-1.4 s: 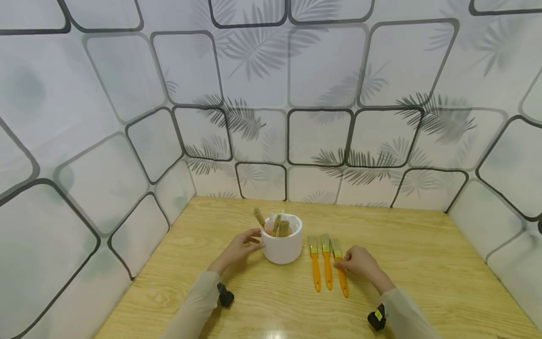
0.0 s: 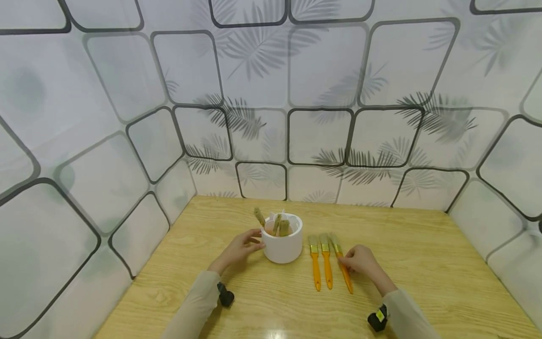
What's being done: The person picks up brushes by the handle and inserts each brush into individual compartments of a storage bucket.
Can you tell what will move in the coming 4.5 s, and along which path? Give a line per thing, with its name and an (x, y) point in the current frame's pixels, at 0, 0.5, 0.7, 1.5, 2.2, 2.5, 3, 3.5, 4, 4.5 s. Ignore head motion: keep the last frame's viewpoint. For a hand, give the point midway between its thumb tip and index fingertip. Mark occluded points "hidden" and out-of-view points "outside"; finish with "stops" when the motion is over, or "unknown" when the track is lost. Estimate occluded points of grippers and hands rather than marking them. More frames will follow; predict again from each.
orange-handled paintbrush: (342, 264) (342, 260) (342, 259) (339, 253) (335, 246) (333, 242) (330, 238) (326, 231) (324, 226) (322, 223)
right hand: (341, 262) (339, 256) (339, 255) (337, 250) (333, 241) (331, 237) (328, 232) (324, 228) (322, 225) (321, 222)

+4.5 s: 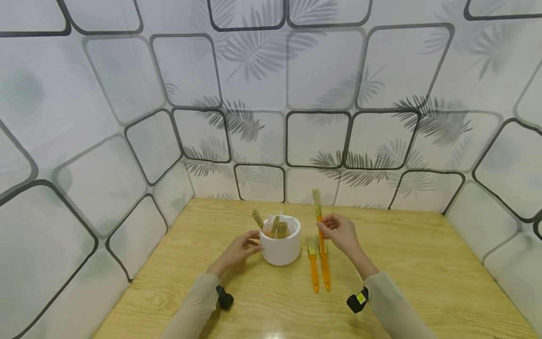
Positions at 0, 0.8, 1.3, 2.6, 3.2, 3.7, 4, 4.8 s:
orange-handled paintbrush: (320, 224) (315, 220) (313, 216) (311, 209) (310, 206) stops
right hand: (319, 223) (314, 219) (311, 218) (311, 211) (309, 209) stops

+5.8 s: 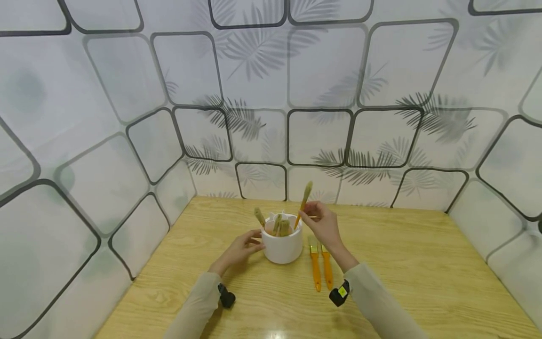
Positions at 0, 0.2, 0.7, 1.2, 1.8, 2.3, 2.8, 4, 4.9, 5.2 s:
orange-handled paintbrush: (302, 206) (301, 209) (301, 211) (301, 214) (300, 216) (300, 217) (299, 220) (298, 229) stops
right hand: (301, 210) (300, 213) (299, 215) (299, 218) (298, 220) (298, 220) (298, 222) (303, 220) (310, 222) (311, 222)

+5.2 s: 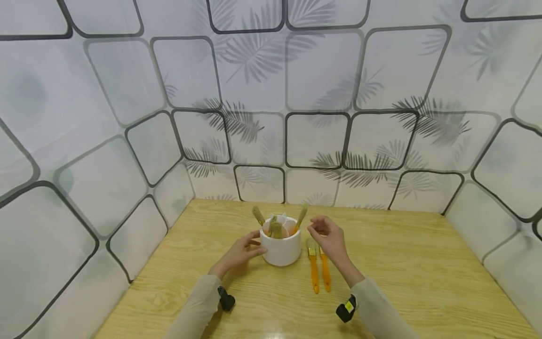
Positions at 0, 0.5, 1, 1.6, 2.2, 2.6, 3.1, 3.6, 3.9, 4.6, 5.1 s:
right hand: (309, 224) (312, 226) (313, 226) (314, 228) (315, 233) (316, 236) (317, 241) (320, 244) (321, 245) (323, 249) (324, 253)

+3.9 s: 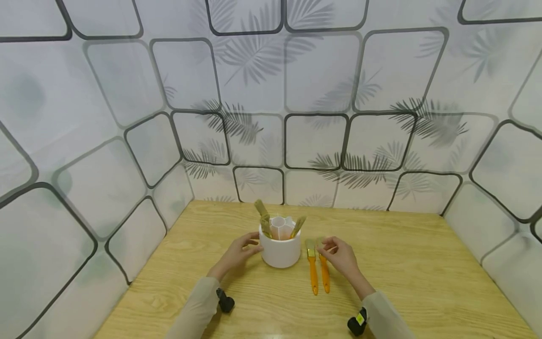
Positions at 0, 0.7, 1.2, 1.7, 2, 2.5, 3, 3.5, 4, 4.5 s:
right hand: (320, 246) (322, 250) (323, 254) (324, 257) stops

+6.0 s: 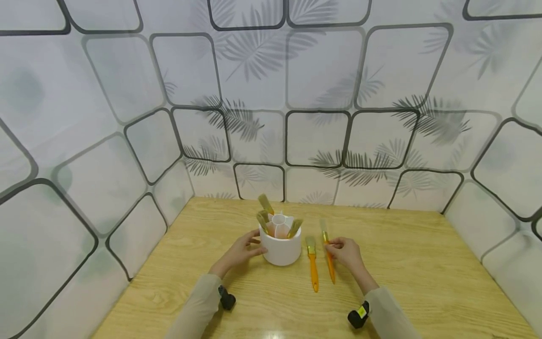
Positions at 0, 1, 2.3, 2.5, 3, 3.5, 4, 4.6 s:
orange-handled paintbrush: (328, 251) (327, 248) (325, 244) (325, 243) stops
right hand: (327, 245) (325, 240) (323, 236) (323, 236) (324, 236) (324, 235) (323, 235) (321, 231)

